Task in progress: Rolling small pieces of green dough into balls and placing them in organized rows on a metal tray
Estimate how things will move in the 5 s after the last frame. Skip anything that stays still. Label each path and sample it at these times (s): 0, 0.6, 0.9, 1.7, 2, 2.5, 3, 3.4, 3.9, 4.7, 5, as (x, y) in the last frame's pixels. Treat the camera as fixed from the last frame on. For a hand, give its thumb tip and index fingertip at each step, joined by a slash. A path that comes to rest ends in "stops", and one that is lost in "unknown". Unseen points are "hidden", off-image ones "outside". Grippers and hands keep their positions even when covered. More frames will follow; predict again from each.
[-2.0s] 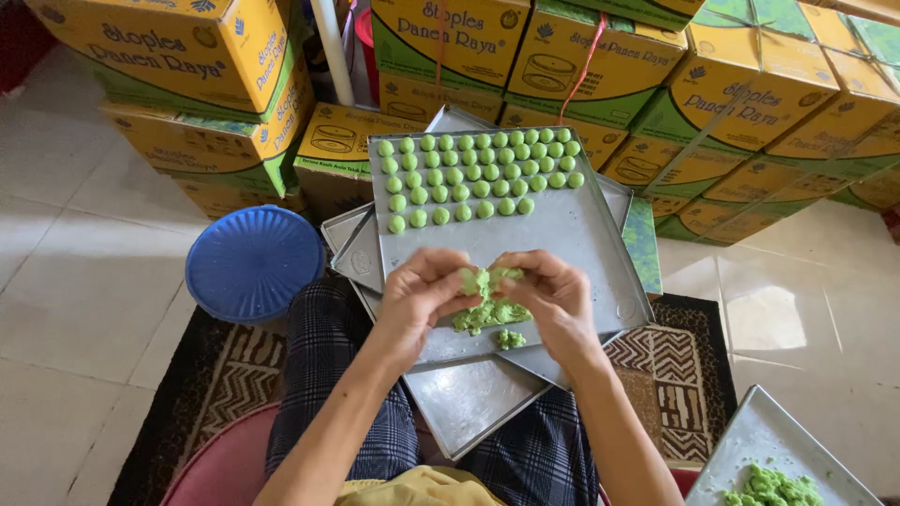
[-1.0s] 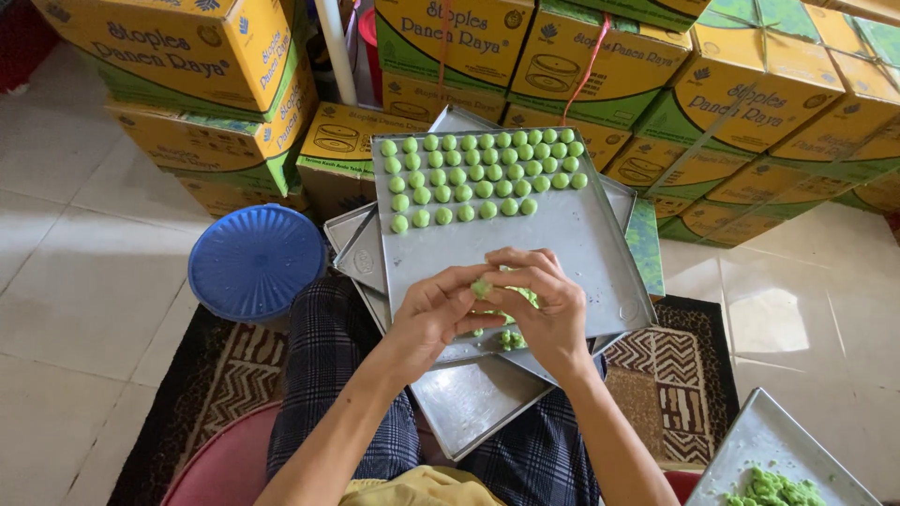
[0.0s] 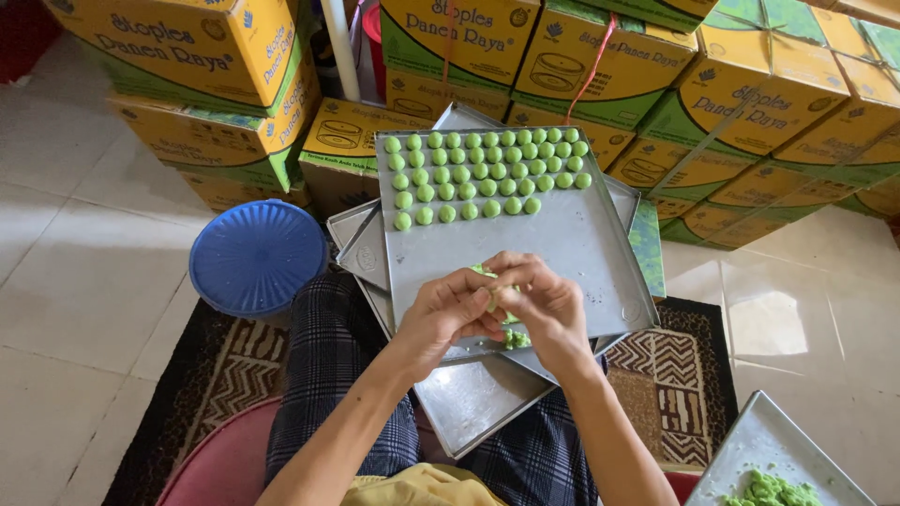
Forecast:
small green dough ball: (491, 299) (476, 296) (470, 289) (468, 293) hidden hidden hidden hidden (455, 318) (492, 299) (495, 300)
left hand: (487, 292)/(500, 289) (474, 285)/(484, 279) (461, 272)/(483, 266) (424, 252)/(486, 254) (425, 241)/(500, 233) (389, 230)/(465, 209) (396, 231)/(463, 209) (410, 240)/(483, 221) (397, 233)/(469, 215) (473, 280)/(497, 285) (479, 284)/(499, 297)
right hand: (497, 296)/(491, 290) (496, 292)/(500, 280) (500, 291)/(505, 259) (459, 317)/(462, 268) (452, 360)/(435, 287) (450, 363)/(440, 300) (454, 406)/(416, 332) (450, 404)/(421, 321) (477, 376)/(452, 321) (465, 320)/(478, 275) (462, 331)/(482, 268)

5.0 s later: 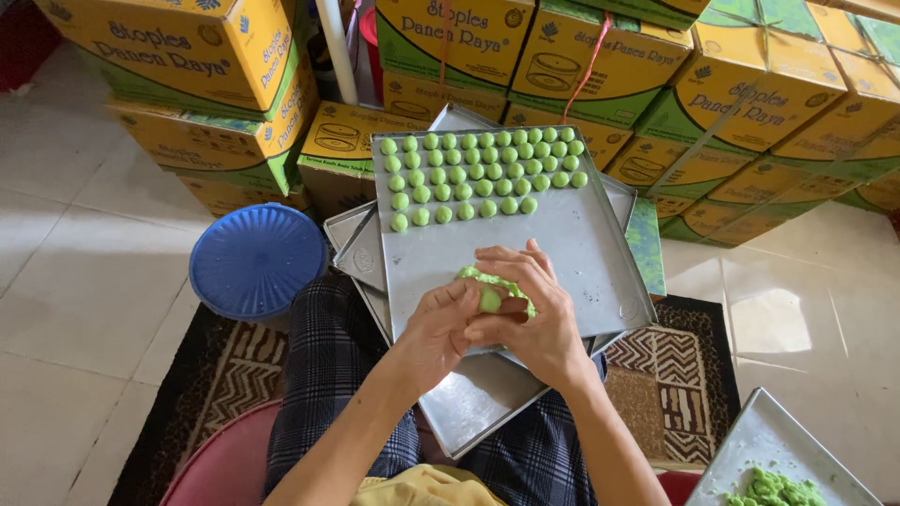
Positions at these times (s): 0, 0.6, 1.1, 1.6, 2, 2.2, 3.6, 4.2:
small green dough ball: (489, 299) (486, 299) (460, 310) (435, 321) (455, 308) (467, 300) (574, 190) (564, 193)
left hand: (473, 284)/(493, 296) (469, 277)/(499, 291) (411, 250)/(483, 231) (390, 240)/(453, 220) (400, 242)/(461, 223) (425, 249)/(483, 231) (454, 286)/(469, 272) (450, 284)/(465, 271)
right hand: (457, 331)/(476, 268) (462, 319)/(472, 281) (437, 370)/(417, 311) (465, 389)/(427, 333) (477, 364)/(439, 323) (457, 319)/(455, 281) (556, 213)/(563, 183) (578, 209)/(562, 182)

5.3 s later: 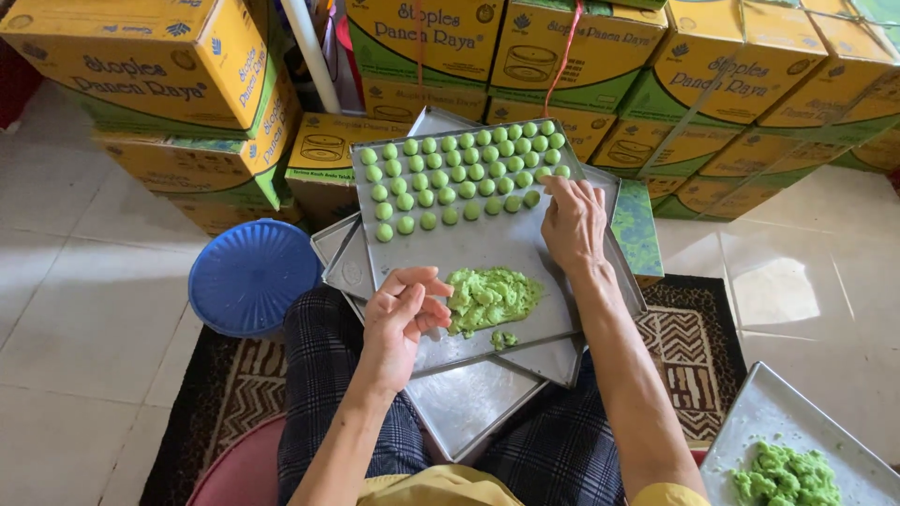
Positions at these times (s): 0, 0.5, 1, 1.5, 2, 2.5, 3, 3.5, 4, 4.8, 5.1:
small green dough ball: hidden hidden hidden (483, 282) (478, 280) (467, 283) (479, 289) (458, 290) (461, 293) (467, 284) (459, 287)
left hand: (419, 286)/(432, 272) (421, 283)/(433, 270) (426, 284)/(438, 271) (480, 290)/(476, 264) (471, 282)/(482, 263) (472, 288)/(479, 266) (470, 287)/(481, 284) (450, 278)/(467, 271) (453, 276)/(471, 274) (444, 270)/(485, 259) (393, 249)/(464, 230)
right hand: (556, 199)/(541, 183) (529, 216)/(513, 208) (500, 286)/(494, 272) (495, 291)/(487, 278) (477, 285)/(476, 272) (475, 284)/(472, 274) (468, 297)/(469, 282) (498, 283)/(490, 266) (467, 305)/(469, 264) (467, 293)/(463, 270) (426, 395)/(404, 314)

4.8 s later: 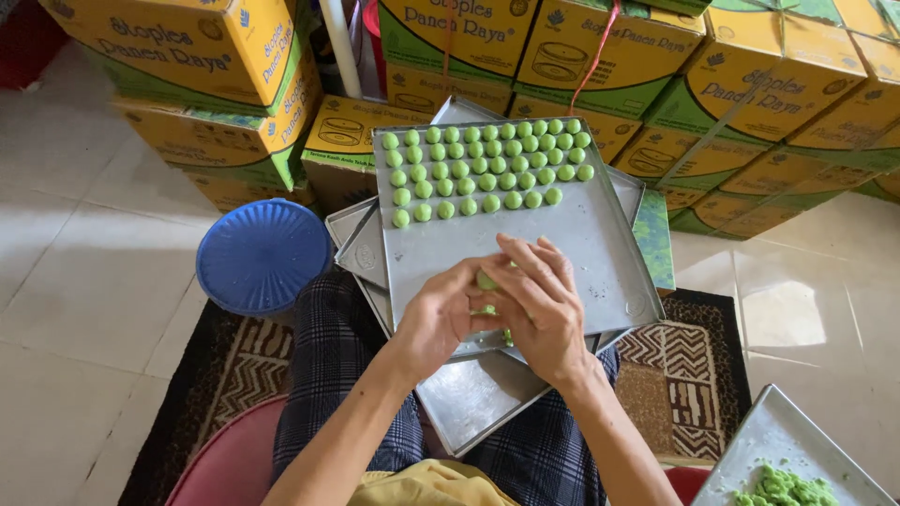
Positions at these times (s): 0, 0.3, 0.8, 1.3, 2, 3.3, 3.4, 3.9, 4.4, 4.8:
small green dough ball: (487, 280) (479, 282) (465, 287) (452, 292) (450, 302) (492, 294) (491, 297) (479, 289) (440, 320) (461, 302)
left hand: (464, 263)/(505, 256) (414, 237)/(488, 225) (429, 241)/(512, 234) (379, 225)/(453, 197) (389, 229)/(462, 205) (472, 276)/(502, 291) (477, 279)/(503, 289) (443, 259)/(497, 256) (410, 235)/(476, 216) (414, 236)/(482, 221)
right hand: (486, 289)/(485, 264) (440, 389)/(421, 304) (443, 337)/(433, 282) (458, 333)/(454, 282) (460, 340)/(455, 304) (463, 311)/(482, 272) (460, 321)/(481, 267) (458, 302)/(468, 268) (464, 386)/(435, 343) (476, 354)/(445, 299)

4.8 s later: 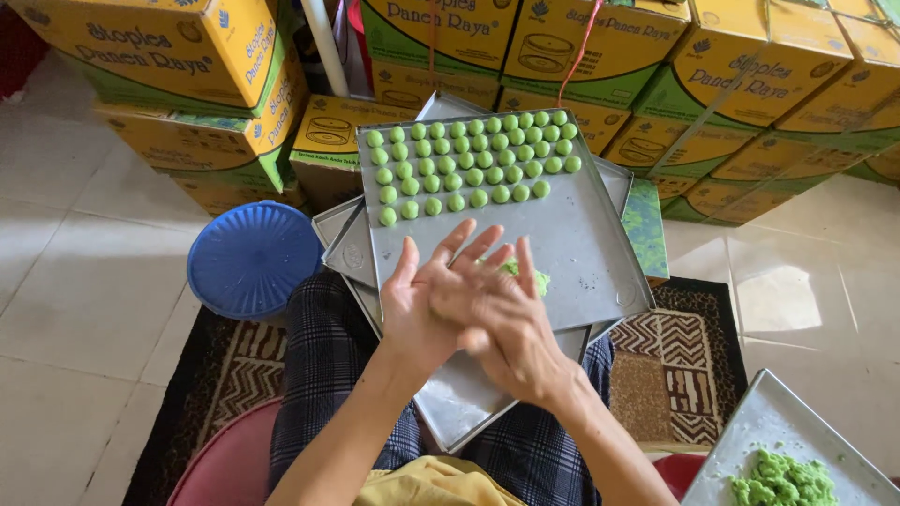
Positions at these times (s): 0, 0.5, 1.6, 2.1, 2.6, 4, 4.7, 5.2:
small green dough ball: (450, 299) (472, 278) (574, 177) (575, 181) (572, 183) (571, 174) stops
left hand: (403, 234)/(470, 217) (453, 265)/(488, 259) (455, 288)/(472, 272) (452, 287)/(471, 273) (444, 285)/(463, 272) (419, 271)/(442, 279) (442, 269)/(455, 266) (483, 279)/(492, 267)
right hand: (466, 350)/(435, 297) (457, 295)/(468, 251) (562, 190)/(574, 172) (579, 197)/(575, 171) (591, 197)/(573, 171) (460, 284)/(467, 259) (500, 265)/(491, 245) (493, 281)/(496, 252)

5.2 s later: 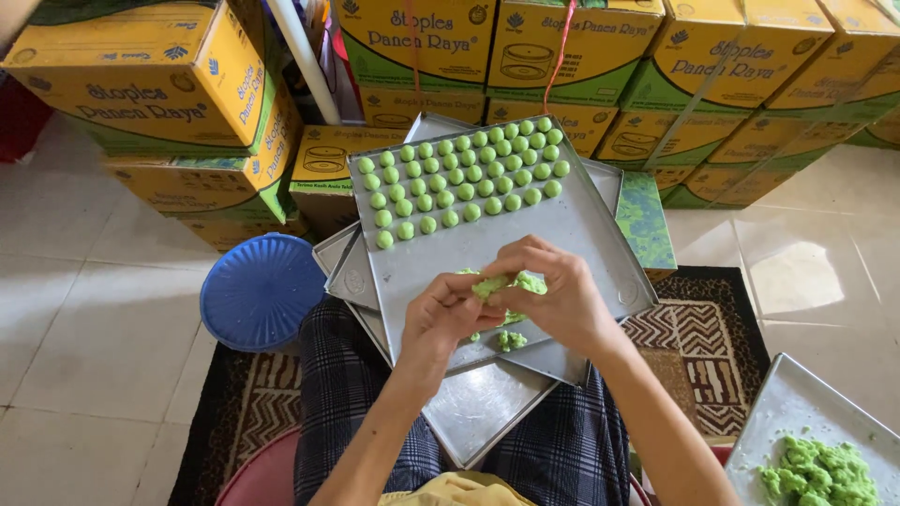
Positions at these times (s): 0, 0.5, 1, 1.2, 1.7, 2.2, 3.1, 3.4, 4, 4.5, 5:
small green dough ball: (489, 287) (481, 289) (468, 285) (466, 290) (470, 296) (469, 292) (477, 299) (476, 299) (479, 307) (458, 305) (466, 301)
left hand: (476, 298)/(486, 285) (469, 291)/(479, 280) (458, 288)/(466, 267) (445, 286)/(479, 265) (461, 292)/(487, 272) (463, 296)/(479, 275) (463, 292)/(478, 279) (465, 298)/(491, 290) (473, 297)/(484, 302) (445, 285)/(463, 280) (451, 290)/(476, 295)
right hand: (486, 301)/(486, 272) (485, 291)/(476, 268) (477, 294)/(474, 270) (471, 291)/(471, 274) (472, 303)/(470, 284) (471, 296)/(463, 280) (465, 327)/(463, 262) (477, 301)/(474, 287) (503, 279)/(496, 283) (491, 286)/(486, 277) (461, 309)/(459, 286)

